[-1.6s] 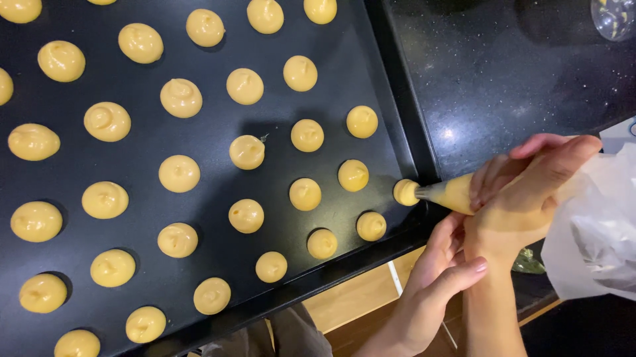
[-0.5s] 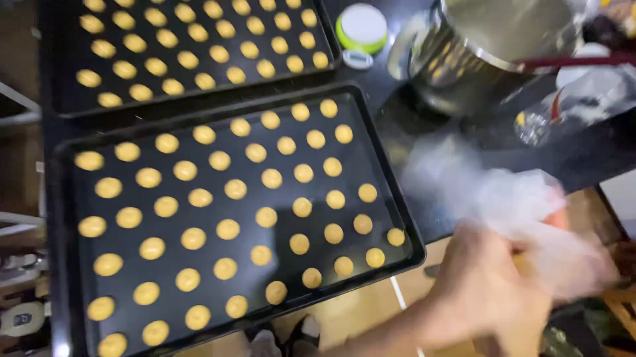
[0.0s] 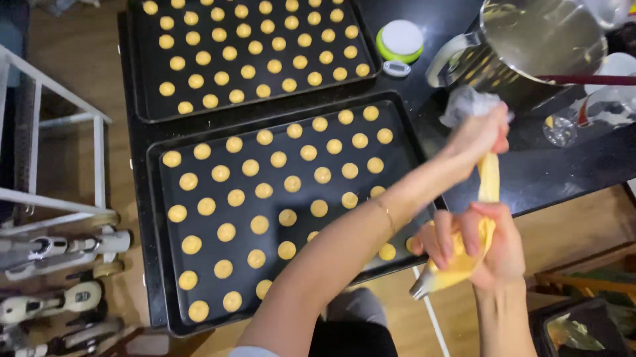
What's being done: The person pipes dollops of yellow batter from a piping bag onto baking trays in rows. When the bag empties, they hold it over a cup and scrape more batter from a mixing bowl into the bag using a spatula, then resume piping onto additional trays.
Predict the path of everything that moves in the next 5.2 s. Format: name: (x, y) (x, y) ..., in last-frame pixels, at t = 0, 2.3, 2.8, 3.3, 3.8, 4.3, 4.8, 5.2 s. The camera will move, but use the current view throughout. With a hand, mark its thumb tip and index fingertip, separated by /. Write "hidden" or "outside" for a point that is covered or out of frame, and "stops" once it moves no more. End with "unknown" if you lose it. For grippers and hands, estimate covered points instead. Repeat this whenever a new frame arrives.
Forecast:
clear piping bag of yellow batter: (487, 188) (456, 128) (478, 126) (395, 122) (221, 154) (189, 152) (148, 115) (106, 75)
right hand: (483, 204)/(484, 255) (450, 112)/(423, 128) (481, 111)/(451, 121) (382, 99)/(376, 114) (218, 124)/(206, 135) (203, 131)/(193, 130) (173, 106)/(173, 99) (119, 74)/(145, 78)

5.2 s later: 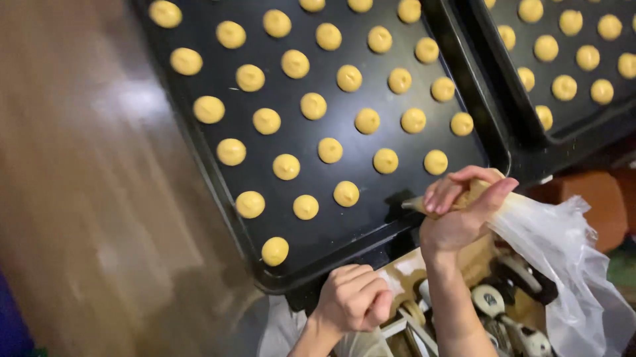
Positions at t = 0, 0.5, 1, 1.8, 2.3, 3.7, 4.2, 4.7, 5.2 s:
clear piping bag of yellow batter: (517, 218) (505, 205) (512, 204) (514, 207) outside (570, 137) (621, 150) (589, 136) (524, 93)
right hand: (518, 190)/(456, 185) (510, 186)/(456, 176) (520, 185)/(465, 176) (525, 189)/(467, 175) outside (574, 91)/(529, 91) outside/(587, 98) (629, 112)/(559, 86) (546, 60)/(505, 57)

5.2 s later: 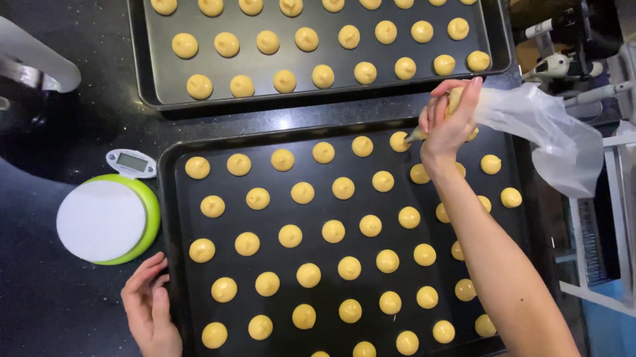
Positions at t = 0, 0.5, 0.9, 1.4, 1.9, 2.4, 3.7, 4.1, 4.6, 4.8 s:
clear piping bag of yellow batter: (502, 111) (500, 110) (495, 115) (509, 115) (264, 141) (233, 132) (248, 185) (244, 204) outside outside
left hand: (161, 285)/(154, 267) (160, 286)/(152, 269) (159, 285)/(155, 269) (151, 285)/(164, 274) (146, 287)/(168, 282) (145, 289)/(164, 288) (141, 292)/(160, 291) (141, 291)/(160, 291) outside/(185, 351) outside
right hand: (481, 81)/(442, 95) (478, 81)/(439, 92) (485, 89)/(449, 93) (534, 96)/(500, 109) (237, 111)/(211, 127) (202, 104)/(190, 119) (224, 157)/(215, 164) (219, 172)/(208, 177) (315, 354)/(343, 291) outside

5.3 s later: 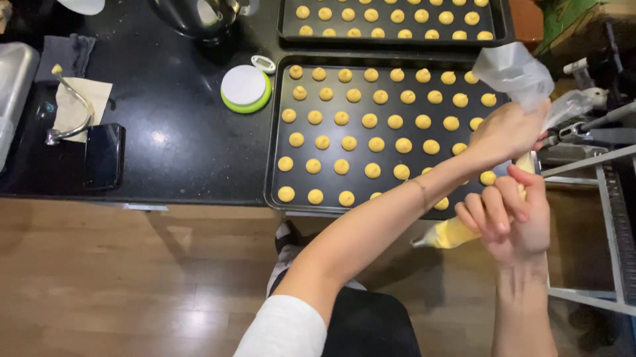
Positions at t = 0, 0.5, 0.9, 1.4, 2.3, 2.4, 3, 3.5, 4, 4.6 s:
clear piping bag of yellow batter: (522, 159) (516, 164) (523, 160) (484, 41) (452, 36) (454, 38) (446, 22) (477, 39) (550, 90) (498, 61)
left hand: (549, 105)/(540, 139) (529, 128)/(522, 144) (524, 157)/(529, 140) (279, 108)/(280, 102) (272, 115)/(267, 105) (271, 115)/(266, 106) (266, 124)/(264, 115) (261, 125)/(266, 122) (277, 123)/(274, 113) (333, 211)/(332, 203)
right hand: (520, 169)/(532, 226) (501, 191)/(489, 229) (498, 133)/(514, 110) (472, 28)/(447, 43) (431, 26)/(412, 43) (433, 28)/(414, 45) (438, 11)/(415, 26) (483, 21)/(456, 33) (552, 71)/(523, 73) (473, 49)/(449, 66)

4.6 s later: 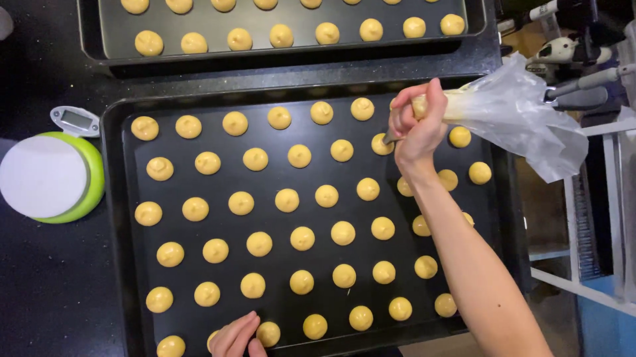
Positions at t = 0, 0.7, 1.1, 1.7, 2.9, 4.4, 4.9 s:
clear piping bag of yellow batter: (482, 109) (478, 137) (515, 165) (459, 159) (580, 182) (497, 63) (490, 84)
right hand: (441, 83)/(403, 107) (451, 103)/(414, 112) (502, 134)/(453, 149) (428, 136)/(395, 157) (571, 151)/(519, 163) (469, 39)/(432, 66) (463, 51)/(432, 64)

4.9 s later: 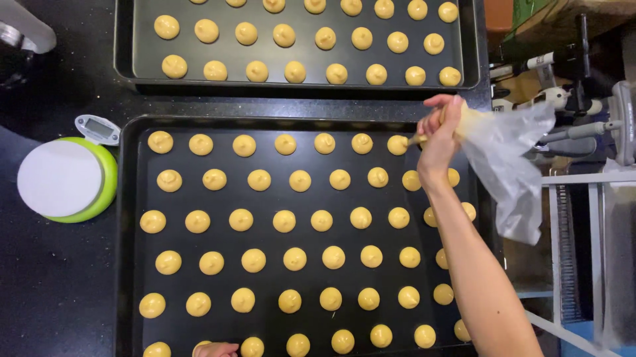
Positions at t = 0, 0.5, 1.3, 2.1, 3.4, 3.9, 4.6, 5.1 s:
clear piping bag of yellow batter: (482, 131) (554, 145) (369, 118) (375, 155) (568, 296) (552, 302) (560, 320) outside
right hand: (460, 100)/(432, 106) (557, 105)/(523, 98) (347, 90)/(319, 106) (379, 113)/(347, 111) (572, 260)/(541, 266) (556, 269)/(523, 269) (567, 302)/(540, 310) (524, 356)/outside

